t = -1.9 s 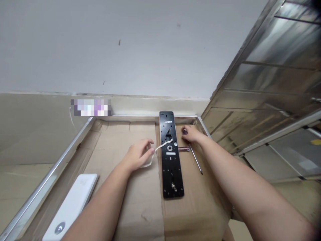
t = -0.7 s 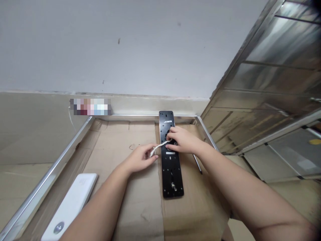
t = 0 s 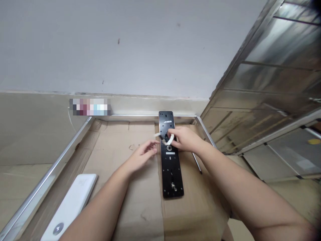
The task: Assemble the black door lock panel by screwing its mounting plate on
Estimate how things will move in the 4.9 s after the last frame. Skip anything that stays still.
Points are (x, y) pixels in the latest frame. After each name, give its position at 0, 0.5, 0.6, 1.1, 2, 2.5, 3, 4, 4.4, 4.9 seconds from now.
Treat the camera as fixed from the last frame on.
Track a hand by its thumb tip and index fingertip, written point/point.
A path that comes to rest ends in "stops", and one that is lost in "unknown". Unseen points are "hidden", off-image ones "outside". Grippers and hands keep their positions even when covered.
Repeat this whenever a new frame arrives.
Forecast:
black metal mounting plate: (171, 154) (171, 154) (171, 154) (171, 152) (164, 146) (163, 150) (135, 141) (138, 162) (136, 161) (136, 163)
white cable with black ends: (168, 143) (170, 137) (157, 130) (151, 154) (142, 144) (155, 141) (173, 131) (183, 125) (180, 122) (193, 107)
left hand: (156, 149)/(159, 145) (171, 165)/(160, 142) (173, 167)/(161, 142) (173, 167)/(162, 141) (159, 146)/(161, 141) (157, 150)/(160, 146) (137, 139)/(137, 141) (139, 152)/(141, 147) (135, 151)/(132, 147) (139, 152)/(133, 148)
right hand: (172, 140)/(171, 140) (170, 137)/(168, 138) (169, 137)/(167, 137) (172, 132)/(165, 134) (174, 136)/(175, 127) (170, 137)/(168, 138) (175, 134)/(180, 137) (177, 131)/(181, 134) (174, 129)/(180, 135) (173, 131)/(179, 129)

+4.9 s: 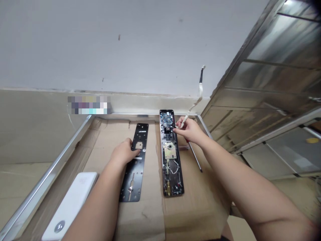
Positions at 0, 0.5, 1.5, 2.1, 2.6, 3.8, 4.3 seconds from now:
white cable with black ends: (194, 105) (161, 113) (164, 126) (165, 125) (164, 125) (137, 136) (139, 148)
left hand: (140, 150)/(133, 146) (140, 150)/(135, 143) (167, 165)/(164, 138) (167, 166)/(163, 138) (167, 166)/(163, 137) (140, 140)/(139, 131) (140, 151)/(143, 146)
right hand: (174, 129)/(180, 128) (174, 126)/(172, 123) (174, 124)/(172, 125) (175, 123)/(173, 125) (175, 123)/(173, 124) (155, 161)/(156, 157) (174, 141)/(172, 136)

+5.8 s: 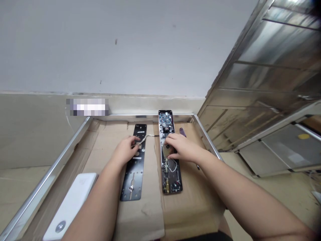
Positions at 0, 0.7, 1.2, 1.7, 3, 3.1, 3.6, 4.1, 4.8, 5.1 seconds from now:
square brass cover plate: (167, 150) (153, 155) (141, 156) hidden (142, 158) stops
small round metal hub: hidden hidden (168, 145) (157, 150) (140, 156) (140, 156) (141, 156) stops
left hand: (138, 145)/(140, 142) (152, 155)/(154, 149) (136, 157)/(139, 153) (156, 159)/(155, 149) (142, 161)/(142, 157) (142, 160)/(142, 157) (142, 160)/(142, 155) (143, 150)/(143, 150) (144, 144)/(141, 151) (142, 145)/(143, 143)
right hand: (169, 157)/(166, 147) (163, 154)/(160, 145) (170, 149)/(168, 147) (162, 152)/(159, 151) (170, 144)/(168, 143) (170, 144)/(168, 143) (170, 143)/(169, 142) (175, 136)/(174, 136) (176, 131)/(177, 133) (179, 132)/(175, 129)

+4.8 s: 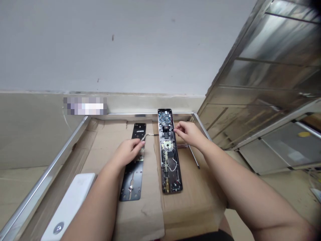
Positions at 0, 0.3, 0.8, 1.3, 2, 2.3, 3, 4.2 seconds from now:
small round metal hub: (141, 158) (141, 158) (141, 158) (141, 158) (144, 152) (154, 153) (168, 143) (168, 145)
left hand: (144, 144)/(140, 151) (142, 144)/(143, 142) (141, 142)/(141, 140) (142, 143)/(141, 142) (143, 155)/(145, 152) (154, 157)/(154, 146) (148, 151)/(147, 140) (138, 154)/(141, 149)
right hand: (175, 130)/(177, 132) (179, 131)/(175, 128) (175, 131)/(174, 130) (176, 128)/(175, 131) (174, 133)/(172, 134) (162, 152)/(154, 149) (172, 146)/(167, 145) (170, 146)/(169, 146)

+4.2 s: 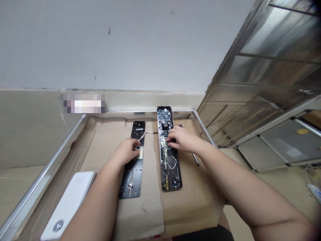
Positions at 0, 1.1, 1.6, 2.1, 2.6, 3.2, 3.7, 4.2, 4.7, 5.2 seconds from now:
square brass cover plate: (139, 153) (157, 151) (165, 149) stops
left hand: (137, 152)/(140, 147) (157, 153)/(155, 147) (157, 153)/(154, 144) (155, 151)/(154, 146) (155, 150)/(154, 146) (148, 147)/(149, 145) (145, 147)/(145, 144) (143, 147)/(142, 144) (138, 145)/(139, 140) (134, 141)/(136, 140)
right hand: (169, 144)/(168, 143) (160, 155)/(155, 151) (168, 148)/(164, 145) (170, 145)/(166, 144) (169, 146)/(167, 143) stops

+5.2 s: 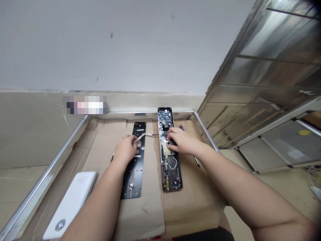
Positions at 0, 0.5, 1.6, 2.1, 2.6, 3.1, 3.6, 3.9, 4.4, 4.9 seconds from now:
white cable with black ends: (137, 139) (145, 135) (150, 142) (151, 142) (148, 141) (142, 139) (161, 156) (165, 155) (161, 147) (161, 146)
left hand: (135, 142)/(137, 141) (145, 139)/(146, 135) (149, 145)/(151, 143) (153, 146)/(152, 142) (148, 143)/(148, 139) (141, 138)/(145, 136) (159, 150)/(157, 138) (163, 153)/(159, 138) (166, 159)/(160, 139) (166, 162)/(165, 143)
right hand: (169, 147)/(169, 142) (170, 133)/(168, 121) (175, 127)/(172, 123) (175, 128)/(173, 124) (171, 131)/(170, 129) (169, 135)/(164, 134) (175, 128)/(173, 127) (174, 124)/(172, 124) stops

